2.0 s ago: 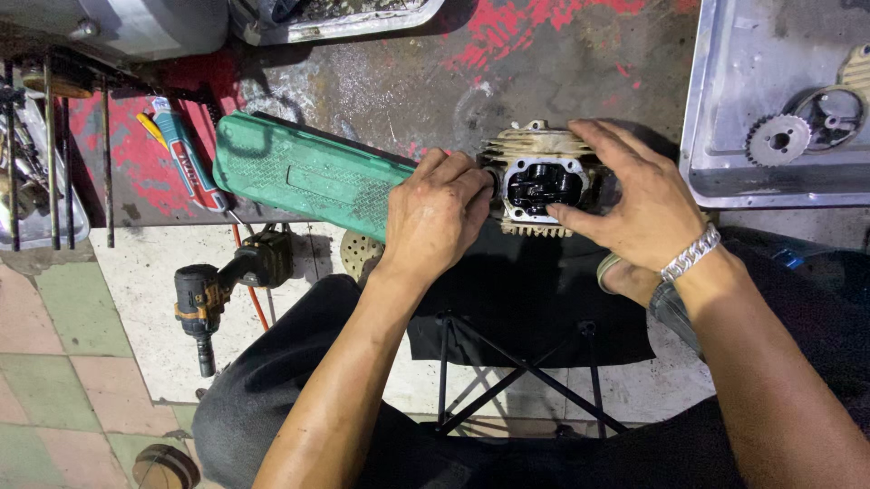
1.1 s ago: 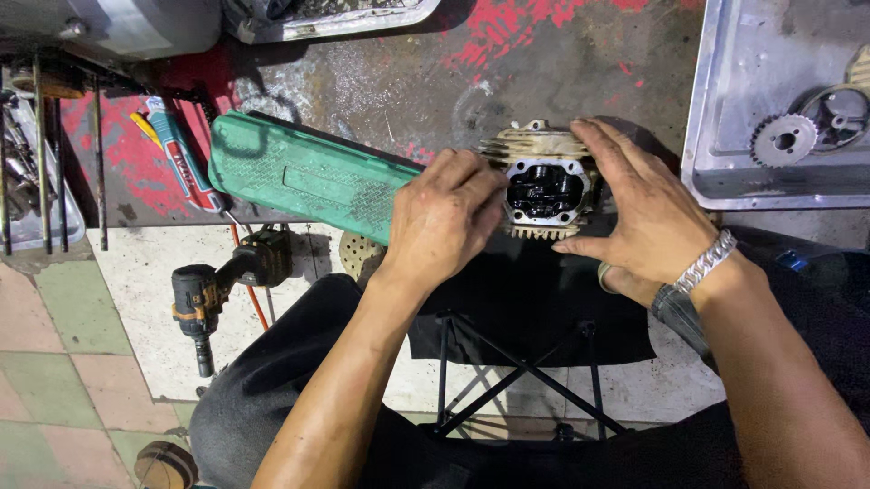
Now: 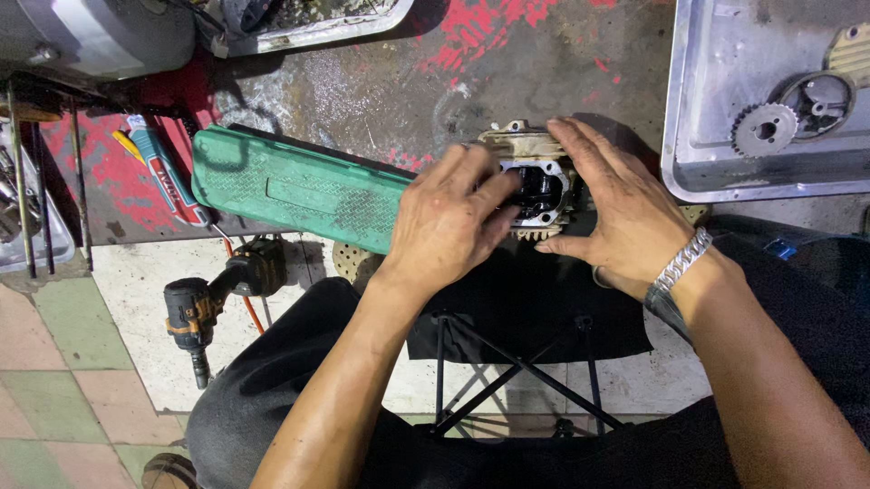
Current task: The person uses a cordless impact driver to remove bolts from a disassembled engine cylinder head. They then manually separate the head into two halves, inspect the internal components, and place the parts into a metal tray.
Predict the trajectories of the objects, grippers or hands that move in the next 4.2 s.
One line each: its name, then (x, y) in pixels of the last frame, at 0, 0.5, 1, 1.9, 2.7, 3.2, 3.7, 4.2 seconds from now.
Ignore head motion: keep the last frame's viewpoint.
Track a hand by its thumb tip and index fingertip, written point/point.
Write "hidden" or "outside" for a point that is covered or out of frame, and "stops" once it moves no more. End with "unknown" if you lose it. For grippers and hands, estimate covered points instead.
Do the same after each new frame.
finned engine cylinder head: (530, 182) (529, 184) (524, 183) (518, 181) (521, 180) (528, 171) (550, 155) (560, 144)
left hand: (512, 222)/(512, 176) (492, 249)/(487, 124) (483, 243)/(471, 126) (475, 244)/(453, 118) (477, 240)/(452, 112) (488, 238)/(461, 106) (515, 220)/(477, 114) (525, 207)/(476, 101)
right hand: (542, 253)/(560, 116) (544, 249)/(573, 113) (542, 248)/(585, 101) (525, 245)/(575, 119) (527, 243)/(571, 117) (538, 242)/(583, 111) (560, 213)/(623, 100) (573, 184)/(639, 95)

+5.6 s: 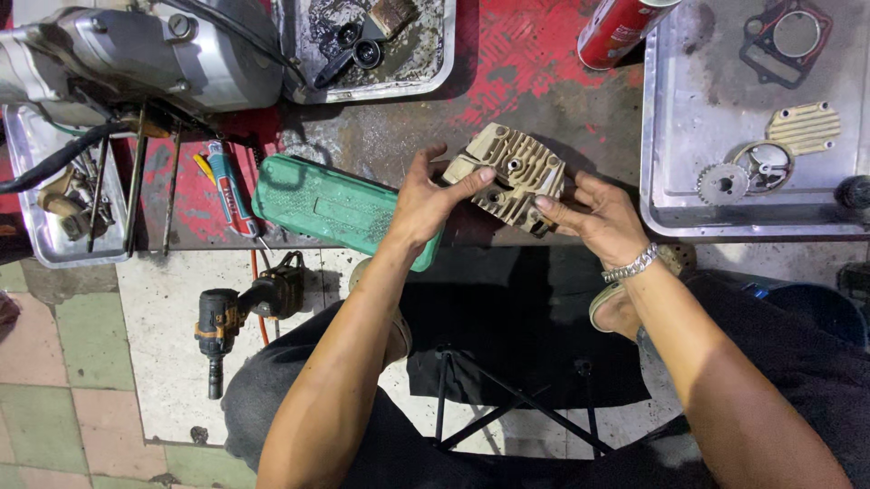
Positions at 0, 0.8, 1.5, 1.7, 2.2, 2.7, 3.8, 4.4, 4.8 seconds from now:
green plastic socket case: (340, 208) (340, 208) (340, 208) (340, 208) (361, 203) (358, 190) (360, 189) (334, 203) (349, 214)
orange and black cordless impact driver: (235, 308) (235, 308) (235, 308) (235, 308) (235, 308) (235, 308) (235, 308) (228, 300) (218, 324)
dark steel impact socket: (215, 382) (215, 382) (215, 382) (215, 382) (215, 382) (215, 382) (215, 382) (193, 423) (167, 472)
left hand: (489, 176)/(442, 148) (491, 163)/(441, 143) (382, 132)/(435, 135) (410, 146)/(442, 150) (328, 215)/(281, 199) (286, 198)/(289, 199) (320, 180)/(292, 169) (253, 300)/(235, 292) (239, 334)/(227, 338)
right hand: (542, 203)/(565, 173) (536, 206)/(561, 178) (537, 213)/(570, 181) (542, 222)/(575, 175) (396, 294)/(413, 293) (422, 179)/(400, 200) (422, 187)/(406, 195) (387, 255)/(379, 261) (388, 340)/(390, 320)

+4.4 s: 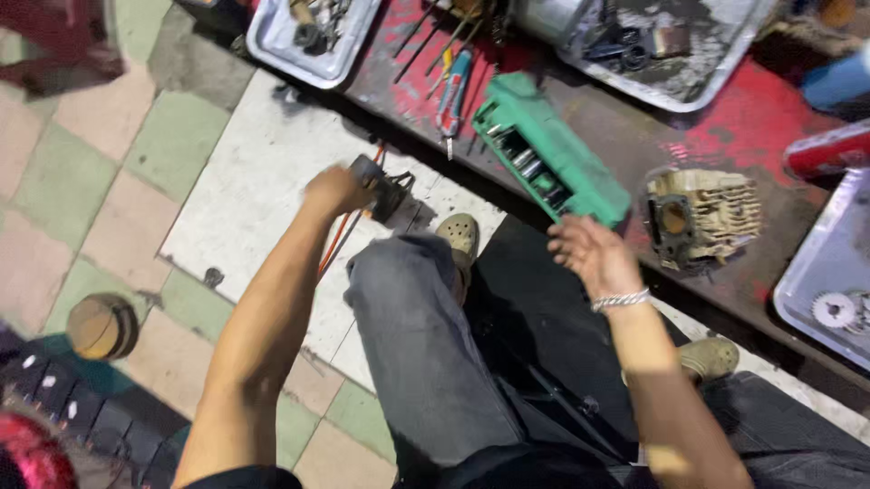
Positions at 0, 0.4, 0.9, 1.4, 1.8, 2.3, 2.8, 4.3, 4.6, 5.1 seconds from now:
green plastic socket case: (551, 153) (553, 169) (553, 169) (568, 175) (547, 151) (562, 158) (559, 140) (525, 118) stops
orange and black cordless impact driver: (372, 185) (376, 199) (563, 335) (666, 321) (566, 307) (601, 306) (605, 298) hidden hidden hidden
dark steel impact socket: (362, 259) (397, 276) (463, 310) hidden hidden hidden hidden hidden hidden hidden
left hand: (377, 198)/(356, 184) (372, 219)/(342, 218) (497, 377)/(484, 302) (562, 197)/(545, 193) (547, 163)/(546, 163) (577, 144)/(560, 131) (557, 172)/(552, 144) outside outside outside
right hand: (588, 217)/(563, 220) (532, 289)/(530, 275) (527, 330)/(520, 284) (616, 339)/(633, 310) (562, 333)/(570, 290) (603, 333)/(595, 310) (621, 318)/(632, 302) (346, 6)/outside (355, 33)/(390, 11) outside

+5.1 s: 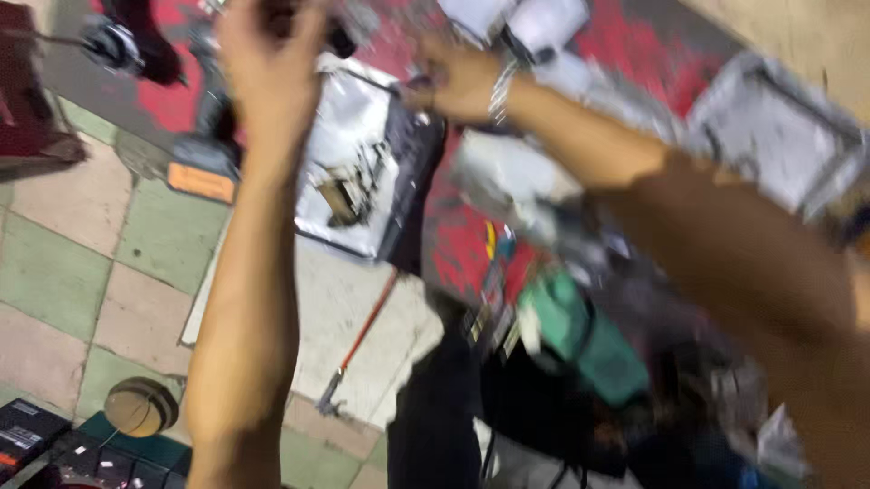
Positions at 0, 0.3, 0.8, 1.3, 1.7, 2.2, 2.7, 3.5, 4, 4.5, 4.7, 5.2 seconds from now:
finned engine cylinder head: (751, 353) (751, 353) (751, 353) (751, 353) (751, 353) (751, 353) (751, 353) (742, 297) (749, 300) (744, 300) (756, 309) (757, 291)
orange and black cordless impact driver: hidden (614, 392) (614, 392) (625, 370) (754, 474) outside (848, 488) outside (859, 417) outside outside outside
long black socket with adapter: hidden (446, 352) (816, 463) (640, 349) (724, 398) (741, 419) (814, 399) (801, 378) (778, 369) (791, 383) (795, 383) (808, 385)
left hand: outside/(303, 4) (420, 346)/(444, 315) (846, 480)/(821, 428) (654, 345)/(636, 330) (751, 408)/(724, 372) (782, 448)/(757, 434) (782, 384)/(727, 309) (701, 340)/(804, 275) (702, 340)/(812, 285) (694, 331)/(814, 284) (708, 361)/(805, 340) (748, 359)/(773, 352)
right hand: (409, 104)/(427, 64) (738, 302)/(757, 240) (624, 447)/(653, 393) (604, 378)/(615, 358) (710, 476)/(718, 450) outside/(761, 468) (795, 477)/(827, 475) (830, 461)/(829, 450) (863, 457)/outside (862, 444)/(860, 441) (865, 459)/(865, 466) (861, 462)/(859, 461)

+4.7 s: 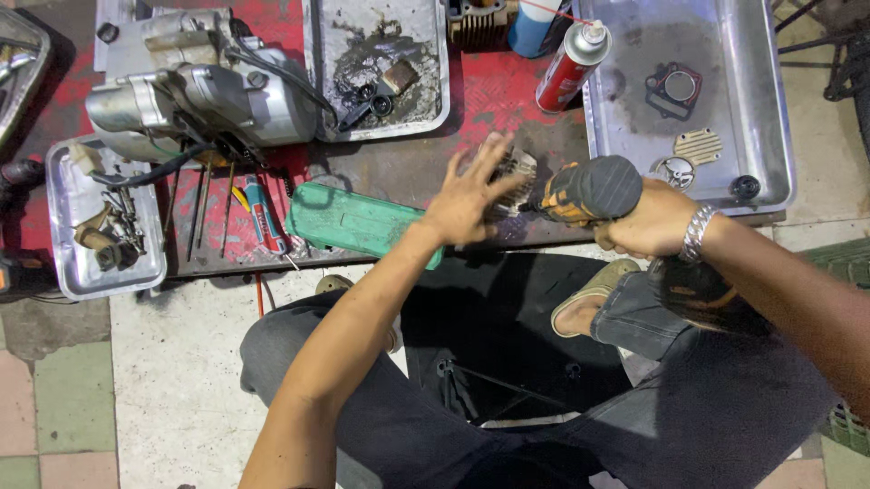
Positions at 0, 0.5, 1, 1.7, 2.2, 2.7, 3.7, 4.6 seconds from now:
finned engine cylinder head: (510, 179) (503, 165) (499, 166) (501, 178) (502, 177) (501, 176) (482, 194) (493, 187)
orange and black cordless impact driver: (601, 194) (617, 196) (628, 156) (607, 149) (588, 147) (589, 151) (557, 306) (503, 337)
long black socket with adapter: (530, 208) (533, 202) (547, 156) (536, 165) (528, 165) (527, 166) (573, 232) (527, 284)
left hand: (489, 233)/(522, 174) (512, 215)/(518, 198) (511, 214)/(515, 204) (481, 164)/(476, 149) (490, 165)/(470, 151) (504, 176)/(493, 144) (512, 167)/(505, 162) (467, 171)/(469, 176)
right hand: (601, 236)/(612, 243) (611, 243)/(615, 245) (609, 201)/(613, 208) (604, 194)/(610, 201) (596, 190)/(609, 195) (581, 200)/(591, 204) (548, 319)/(538, 294) (508, 326)/(518, 295)

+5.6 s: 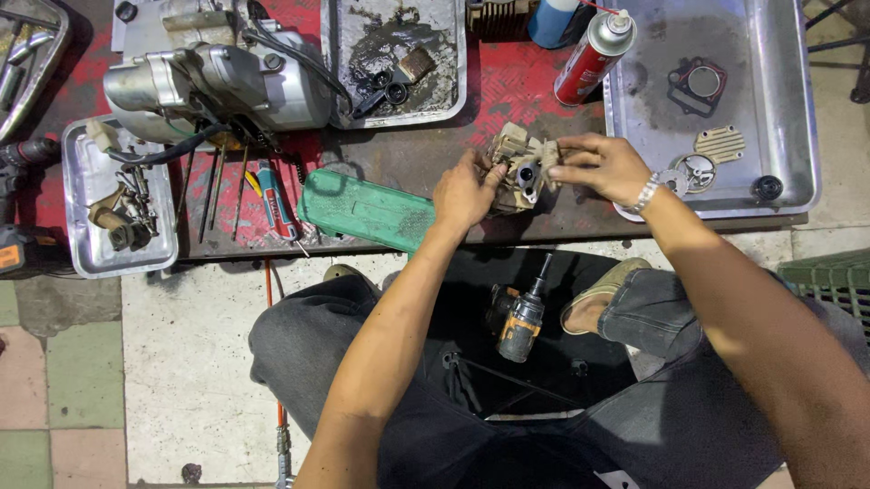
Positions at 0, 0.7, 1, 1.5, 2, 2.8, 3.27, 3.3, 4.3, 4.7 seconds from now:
finned engine cylinder head: (514, 171) (519, 170) (530, 165) (552, 145) stops
beige cylinder head side cover: (549, 163) (587, 179) (580, 188) (581, 187) (580, 192) (586, 196) (586, 202) (590, 201) (618, 171) (608, 181)
left hand: (503, 168)/(484, 167) (502, 171)/(480, 172) (512, 165)/(492, 163) (579, 188)/(573, 173) (578, 193)/(570, 175) (586, 201)/(578, 177) (580, 206)/(569, 180) (579, 205)/(567, 180) (497, 171)/(497, 169) (505, 154)/(515, 146)
right hand: (556, 176)/(559, 145) (629, 171)/(581, 164) (620, 174)/(573, 177) (616, 183)/(572, 177) (611, 186)/(571, 181) (614, 193)/(576, 184) (614, 195)/(573, 185) (617, 192)/(574, 183) (660, 161)/(614, 160) (654, 171)/(608, 171)

